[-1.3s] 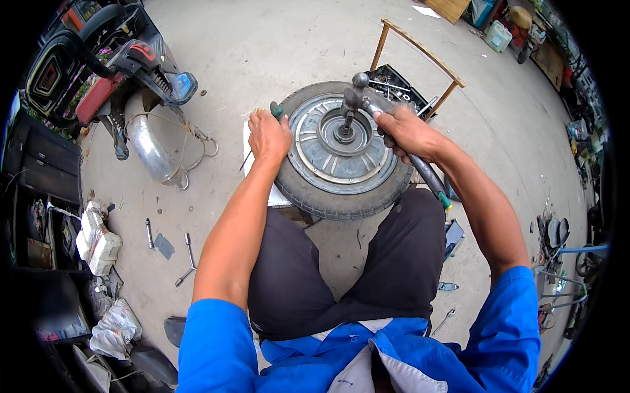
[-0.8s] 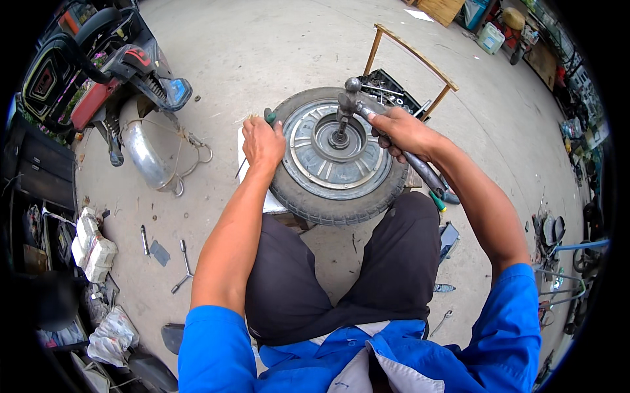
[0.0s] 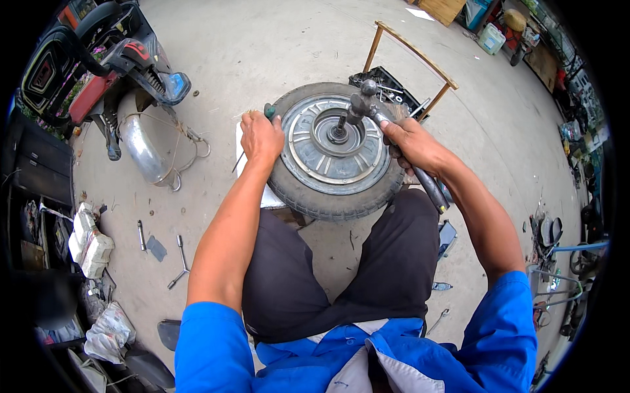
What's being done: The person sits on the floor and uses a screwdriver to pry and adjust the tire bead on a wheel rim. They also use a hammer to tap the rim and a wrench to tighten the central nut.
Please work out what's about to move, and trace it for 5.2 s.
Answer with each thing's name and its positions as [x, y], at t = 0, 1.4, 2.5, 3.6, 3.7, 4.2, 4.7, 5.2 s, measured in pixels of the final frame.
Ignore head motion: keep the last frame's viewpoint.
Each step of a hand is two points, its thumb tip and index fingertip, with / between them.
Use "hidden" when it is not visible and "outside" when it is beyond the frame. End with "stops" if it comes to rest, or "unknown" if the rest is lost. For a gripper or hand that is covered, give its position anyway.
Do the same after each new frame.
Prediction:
ball-peen hammer with metal handle: [396, 139] [367, 119] [339, 73] [459, 169] [433, 186] [386, 214] [365, 216] [338, 215]
right hand: [379, 125]/[392, 149] [357, 107]/[371, 135] [351, 76]/[362, 98] [406, 148]/[400, 167] [408, 165]/[398, 183] [367, 206]/[371, 220] [355, 211]/[364, 222] [331, 211]/[347, 217]

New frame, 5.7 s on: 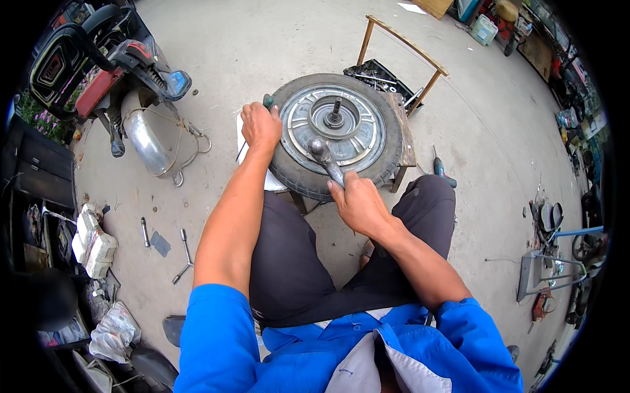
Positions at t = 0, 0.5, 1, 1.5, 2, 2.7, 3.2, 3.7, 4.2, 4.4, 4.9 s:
ball-peen hammer with metal handle: [340, 180] [367, 193] [463, 261] [426, 290] [406, 303] [429, 328] stops
green and black T-handle hex key: [268, 102] [270, 98] [257, 86] [276, 76] [324, 64] [386, 48] [354, 64] [365, 76] [367, 77] [359, 72] [350, 68]
left hand: [275, 106]/[260, 107] [277, 106]/[261, 107] [268, 86]/[254, 97] [277, 76]/[282, 91] [310, 56]/[331, 73] [376, 28]/[397, 42] [339, 50]/[363, 56] [348, 66]/[371, 72] [354, 67]/[371, 72] [344, 66]/[361, 68] [329, 61]/[351, 64]
right hand: [332, 181]/[348, 187] [358, 167]/[368, 189] [451, 248]/[454, 257] [408, 313]/[414, 311] [393, 315]/[397, 311] [444, 253]/[441, 257] [439, 109]/[448, 114] [399, 90]/[383, 92] [422, 93]/[410, 97] [440, 102]/[427, 106] [454, 110]/[442, 115]

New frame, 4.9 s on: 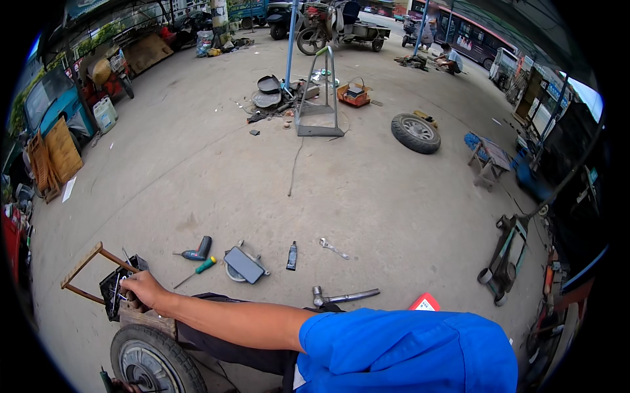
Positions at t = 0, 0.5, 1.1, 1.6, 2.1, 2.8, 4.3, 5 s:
green and black T-handle hex key: [106, 380] [105, 378] [106, 381] [105, 384] [104, 386] [103, 385] outside outside
left hand: outside/[103, 373] outside/[102, 372] outside/[102, 374] outside/[102, 379] outside/[103, 381] outside/[102, 380] outside [123, 392]/outside
right hand: [120, 281]/[126, 294] [131, 267]/[134, 275] [134, 265]/[135, 270] [133, 267]/[134, 273] [132, 267]/[136, 273] [133, 269]/[136, 273] [126, 289]/[128, 296] [126, 290]/[129, 297]

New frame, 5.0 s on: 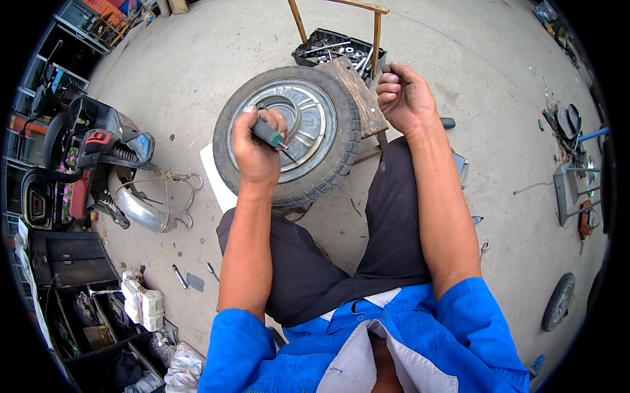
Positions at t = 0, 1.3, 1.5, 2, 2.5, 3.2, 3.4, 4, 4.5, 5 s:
green and black T-handle hex key: [268, 134] [262, 128] [259, 125] [265, 128] [271, 123] [273, 126] [239, 118] [207, 147] [208, 147] [217, 150]
left hand: [249, 107]/[266, 136] [265, 156]/[272, 145] [279, 139]/[253, 141] [271, 145]/[260, 128] [279, 125]/[257, 129] [278, 130]/[261, 128] [256, 117]/[231, 126] [219, 140]/[200, 153] [221, 140]/[201, 155] [230, 145]/[212, 161]
right hand: [392, 63]/[388, 69] [336, 76]/[329, 84] [334, 77]/[329, 84] [327, 81]/[321, 87] stops

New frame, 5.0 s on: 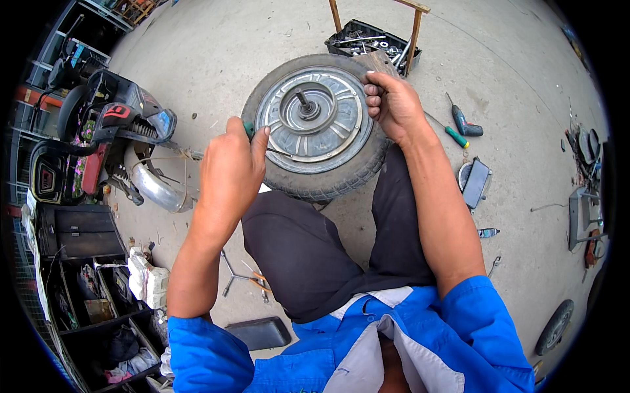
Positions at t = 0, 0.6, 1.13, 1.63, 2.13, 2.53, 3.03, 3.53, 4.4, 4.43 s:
green and black T-handle hex key: [249, 133] [254, 130] [256, 128] [254, 128] [212, 100] [219, 99] [253, 123] [254, 122] [225, 103] [221, 103]
left hand: [263, 129]/[242, 144] [268, 126]/[243, 130] [268, 113]/[249, 125] [267, 106]/[247, 129] [217, 81]/[206, 102] [221, 83]/[211, 102] [237, 85]/[213, 94] [239, 84]/[224, 97] stops

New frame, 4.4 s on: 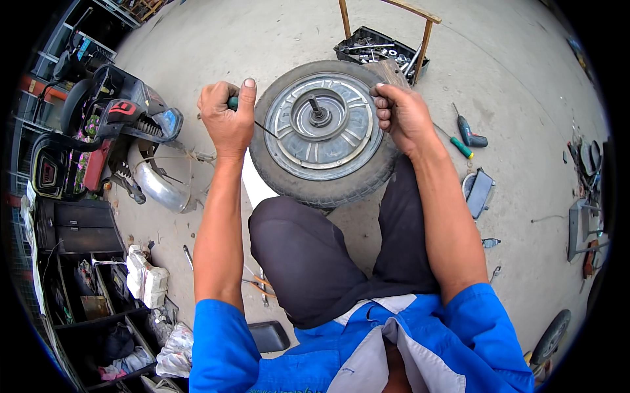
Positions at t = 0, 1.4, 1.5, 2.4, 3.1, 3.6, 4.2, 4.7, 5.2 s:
green and black T-handle hex key: [234, 104] [238, 68] [239, 68] [250, 58] [264, 85] [249, 73] [241, 61] stops
left hand: [254, 83]/[240, 101] [249, 58]/[237, 63] [251, 58]/[238, 64] [265, 58]/[247, 60] [260, 45]/[250, 65] [253, 59]/[252, 59] [253, 68]/[255, 56] [250, 52]/[249, 63] [252, 56]/[250, 64]

